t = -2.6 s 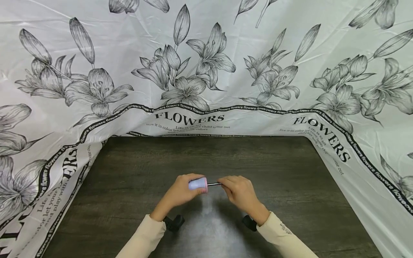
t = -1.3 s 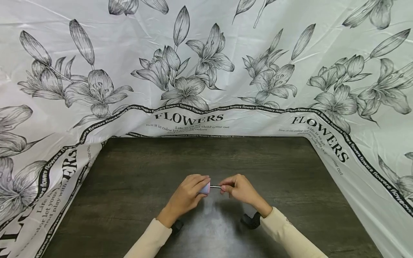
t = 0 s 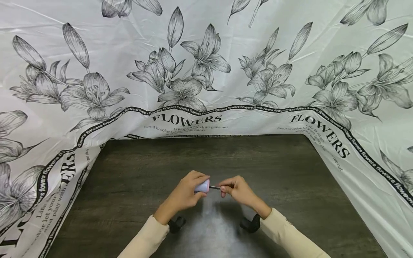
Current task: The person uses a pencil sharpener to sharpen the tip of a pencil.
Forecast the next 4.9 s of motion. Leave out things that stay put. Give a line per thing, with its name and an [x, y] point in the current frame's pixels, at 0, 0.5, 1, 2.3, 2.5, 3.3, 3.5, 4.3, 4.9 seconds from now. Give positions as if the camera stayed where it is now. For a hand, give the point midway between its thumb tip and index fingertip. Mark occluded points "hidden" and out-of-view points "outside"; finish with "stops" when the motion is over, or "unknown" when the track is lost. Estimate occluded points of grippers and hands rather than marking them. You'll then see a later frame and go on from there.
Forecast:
lavender pencil sharpener with pink cap: [202, 186] [200, 189] [194, 183] [204, 196] [201, 190] [193, 191] [194, 186] [202, 188] [192, 189]
left hand: [205, 187] [203, 188] [195, 181] [205, 197] [202, 191] [195, 186] [196, 184] [203, 189] [195, 185]

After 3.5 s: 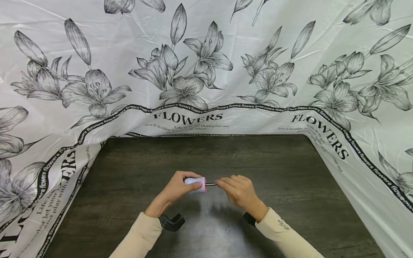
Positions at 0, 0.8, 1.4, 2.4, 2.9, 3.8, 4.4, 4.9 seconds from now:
black pencil: [214, 184] [220, 185] [213, 183] [220, 191] [217, 184] [217, 183] [216, 183] [213, 181]
left hand: [198, 182] [204, 187] [196, 183] [205, 192] [199, 180] [203, 182] [203, 185] [199, 178]
right hand: [212, 183] [215, 185] [212, 181] [215, 191] [213, 185] [211, 185] [212, 186] [212, 179]

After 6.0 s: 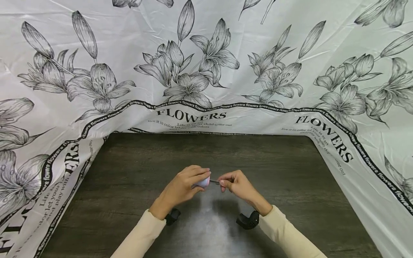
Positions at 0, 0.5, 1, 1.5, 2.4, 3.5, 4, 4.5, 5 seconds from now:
lavender pencil sharpener with pink cap: [203, 182] [198, 181] [196, 178] [202, 189] [199, 178] [194, 177] [198, 179] stops
black pencil: [218, 183] [219, 180] [216, 181] [228, 184] [217, 181] [213, 179] [218, 180] [220, 179] [216, 177]
left hand: [204, 182] [202, 181] [198, 178] [205, 186] [202, 180] [197, 175] [202, 181] [202, 180] [201, 176]

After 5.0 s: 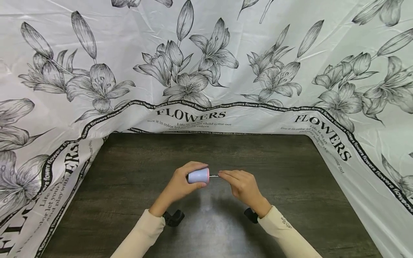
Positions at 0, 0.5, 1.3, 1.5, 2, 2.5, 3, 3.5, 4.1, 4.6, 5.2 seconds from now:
lavender pencil sharpener with pink cap: [199, 176] [196, 177] [206, 185] [205, 183] [196, 180] [195, 176] [204, 185] [194, 179] [195, 183] [207, 191] [199, 182]
black pencil: [217, 176] [216, 179] [222, 183] [222, 179] [217, 180] [214, 178] [221, 183] [214, 178] [214, 183] [220, 189] [217, 180]
left hand: [202, 176] [200, 175] [205, 185] [204, 182] [201, 179] [200, 177] [204, 183] [199, 178] [200, 181] [205, 191] [203, 181]
right hand: [218, 175] [217, 180] [217, 184] [216, 182] [217, 179] [213, 178] [214, 183] [212, 180] [212, 183] [215, 188] [214, 180]

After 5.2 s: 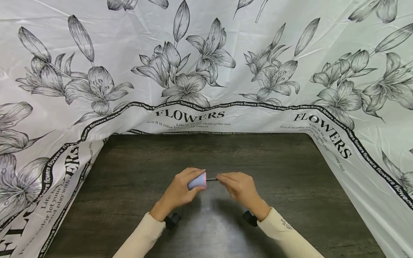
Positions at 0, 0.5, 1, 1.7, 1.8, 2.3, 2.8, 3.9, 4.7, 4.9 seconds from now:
lavender pencil sharpener with pink cap: [197, 181] [196, 182] [206, 190] [196, 183] [195, 183] [194, 189] [205, 189] [197, 188] [206, 189] [208, 189]
black pencil: [216, 180] [214, 182] [220, 189] [217, 181] [215, 182] [212, 186] [218, 186] [216, 186] [223, 191] [222, 189]
left hand: [201, 181] [201, 181] [205, 189] [200, 182] [200, 181] [199, 184] [204, 188] [202, 184] [210, 191] [208, 191]
right hand: [213, 180] [213, 181] [215, 188] [212, 184] [211, 183] [211, 185] [213, 186] [214, 184] [217, 191] [216, 189]

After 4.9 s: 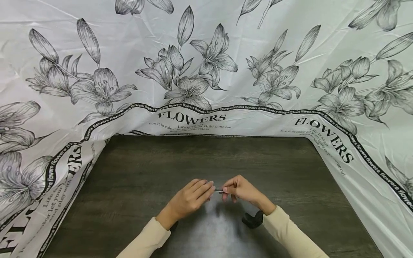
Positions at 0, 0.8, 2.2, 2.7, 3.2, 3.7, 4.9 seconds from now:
lavender pencil sharpener with pink cap: [208, 191] [197, 190] [198, 184] [197, 185] [208, 196] [198, 187] [206, 198]
black pencil: [222, 191] [215, 188] [216, 183] [215, 186] [222, 193] [218, 186] [219, 196]
left hand: [208, 193] [202, 185] [203, 183] [203, 186] [207, 197] [204, 186] [206, 199]
right hand: [216, 192] [213, 187] [214, 183] [212, 186] [216, 193] [213, 187] [214, 195]

